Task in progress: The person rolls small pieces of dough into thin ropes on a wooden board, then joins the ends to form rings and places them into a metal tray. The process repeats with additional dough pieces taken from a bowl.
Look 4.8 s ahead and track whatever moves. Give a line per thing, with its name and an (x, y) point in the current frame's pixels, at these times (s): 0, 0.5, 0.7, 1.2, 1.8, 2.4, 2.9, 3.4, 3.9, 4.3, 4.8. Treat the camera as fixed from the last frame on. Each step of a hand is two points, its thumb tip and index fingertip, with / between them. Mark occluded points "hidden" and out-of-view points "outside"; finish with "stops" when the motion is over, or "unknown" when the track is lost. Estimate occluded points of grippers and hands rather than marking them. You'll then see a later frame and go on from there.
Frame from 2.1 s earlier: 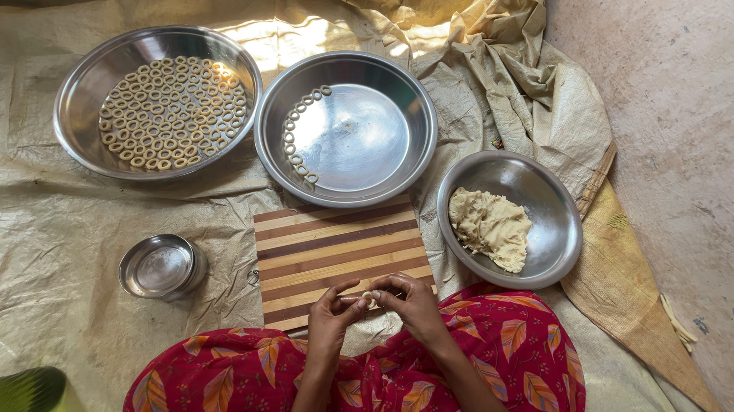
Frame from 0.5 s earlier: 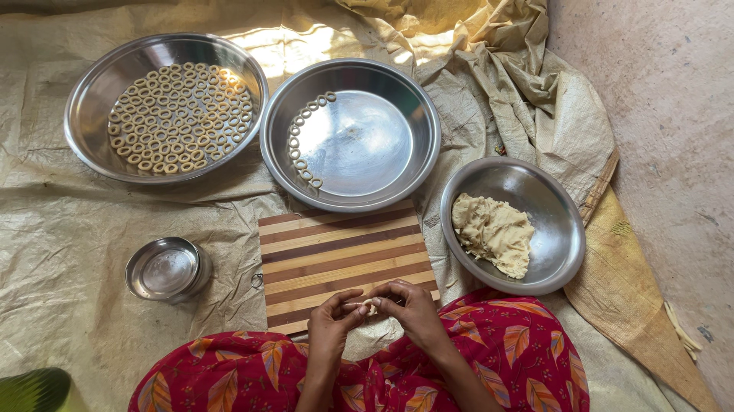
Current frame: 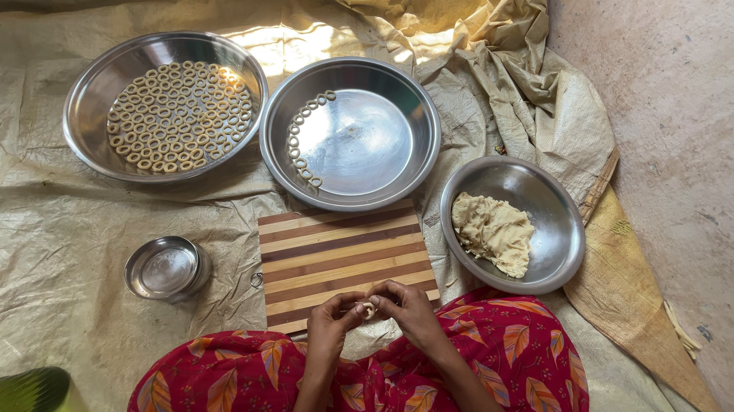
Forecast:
small dough ring: (368, 310) (368, 305) (366, 305) (365, 303) (366, 300) (355, 230) (322, 189) stops
left hand: (362, 307)/(363, 297) (358, 302)/(357, 291) (359, 304)/(358, 291) (357, 304)/(355, 290) (360, 309)/(356, 289) (345, 294)/(341, 280) stops
right hand: (373, 299)/(368, 296) (369, 307)/(373, 299) (370, 307)/(370, 298) (371, 306)/(370, 296) (372, 302)/(374, 290) (357, 230)/(357, 222) (329, 187)/(325, 182) stops

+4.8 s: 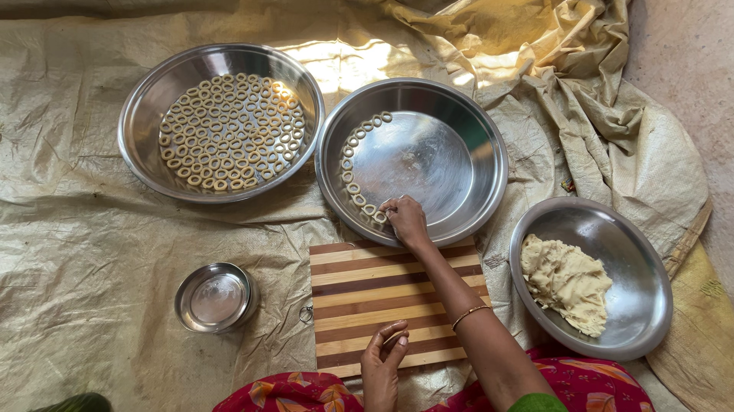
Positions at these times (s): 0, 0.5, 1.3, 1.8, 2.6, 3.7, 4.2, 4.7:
right hand: (387, 214)/(381, 209) (390, 209)/(385, 206) (487, 368)/(480, 361) (644, 306)/(651, 295) (611, 319)/(620, 301) (607, 315)/(609, 305) (599, 324)/(611, 304) (615, 316)/(614, 298)

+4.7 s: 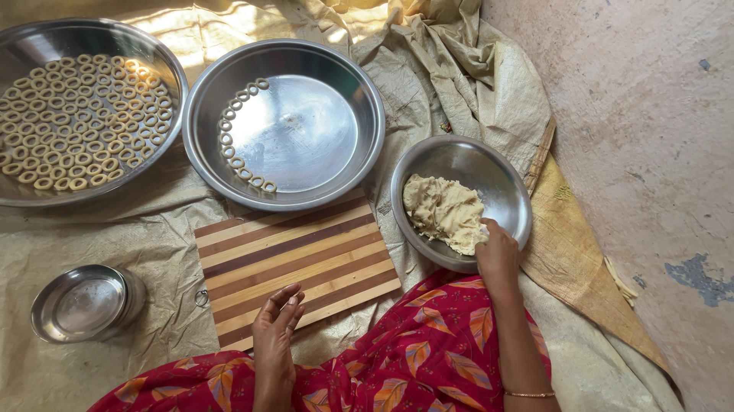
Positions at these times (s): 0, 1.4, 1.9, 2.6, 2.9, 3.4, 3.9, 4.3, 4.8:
small piece of dough: hidden hidden (449, 237) hidden hidden hidden hidden (291, 320) (295, 334)
left hand: (297, 300)/(296, 290) (297, 299)/(295, 289) (299, 300)/(299, 291) (301, 311)/(319, 284) (288, 317)/(306, 284) (312, 314)/(303, 285) (283, 306)/(274, 283) (276, 300)/(280, 277) (279, 304)/(283, 274)
right hand: (483, 239)/(482, 224) (481, 236)/(484, 229) (452, 240)/(452, 234) (321, 345)/(314, 328) (310, 361)/(304, 339) (315, 349)/(315, 341) (470, 230)/(467, 223) (473, 230)/(472, 226) (471, 219)/(475, 209)

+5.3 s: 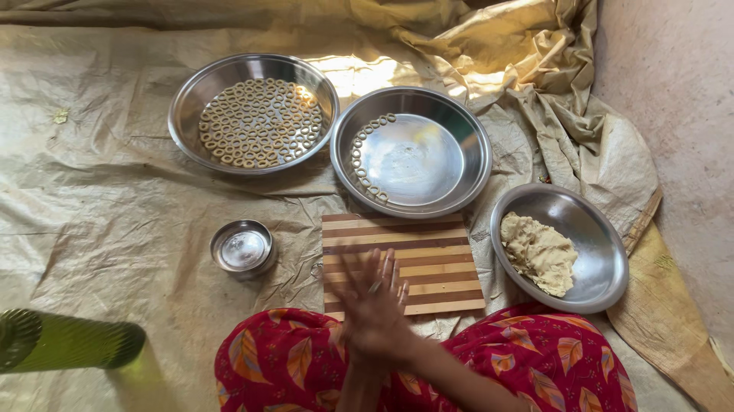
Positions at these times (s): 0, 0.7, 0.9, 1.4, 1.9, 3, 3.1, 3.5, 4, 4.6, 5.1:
left hand: (348, 295)/(376, 264) (331, 305)/(369, 267) (335, 294)/(367, 260) (334, 293)/(374, 262) (334, 290)/(380, 262) (332, 288)/(365, 251) (339, 285)/(364, 253) (334, 284)/(368, 250) (337, 283)/(380, 256) (336, 286)/(381, 259) (333, 283)/(363, 250)
right hand: (323, 324)/(318, 270) (328, 292)/(319, 246) (322, 345)/(310, 300) (345, 255)/(346, 216) (346, 252)/(338, 213) (333, 292)/(355, 254) (334, 286)/(349, 245) (335, 274)/(349, 237) (354, 232)/(361, 201) (355, 230)/(365, 200) (328, 288)/(336, 251)

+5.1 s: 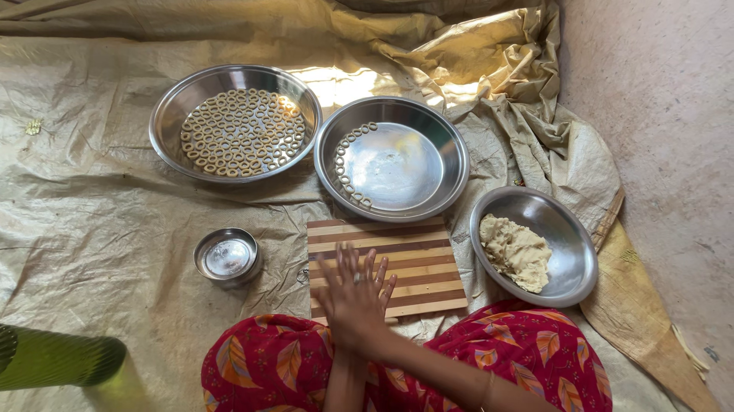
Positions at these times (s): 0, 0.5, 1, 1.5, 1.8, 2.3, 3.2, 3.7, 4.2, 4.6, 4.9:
left hand: (320, 287)/(349, 254) (310, 293)/(345, 255) (321, 293)/(351, 259) (322, 292)/(362, 261) (315, 297)/(347, 260) (322, 290)/(359, 256) (316, 293)/(352, 255) (324, 286)/(365, 258) (320, 290)/(357, 258) (317, 290)/(356, 255) (315, 290)/(351, 254)
right hand: (315, 292)/(323, 255) (319, 285)/(340, 251) (313, 280)/(323, 238) (334, 239)/(344, 213) (311, 316)/(315, 283) (329, 253)/(333, 220) (309, 317)/(302, 281) (328, 255)/(317, 223) (314, 283)/(306, 248) (300, 343)/(289, 304) (337, 255)/(343, 222)

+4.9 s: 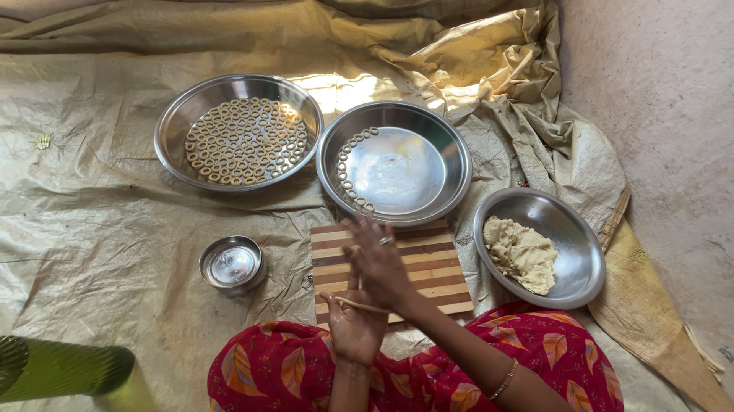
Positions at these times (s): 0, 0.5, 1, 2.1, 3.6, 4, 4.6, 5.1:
small piece of dough: (361, 306) (350, 305) (360, 309) hidden hidden (366, 301) (406, 287) (402, 287)
left hand: (318, 289)/(353, 253) (305, 287)/(342, 254) (315, 283)/(354, 253) (320, 298)/(361, 260) (315, 296)/(358, 264) (323, 287)/(362, 249) (391, 296)/(401, 300) (392, 299)/(393, 297)
right hand: (340, 254)/(345, 221) (384, 306)/(377, 303) (521, 265)/(513, 256) (324, 296)/(312, 260) (316, 297)/(310, 262) (385, 297)/(374, 291) (423, 275)/(417, 270) (417, 286)/(412, 281)

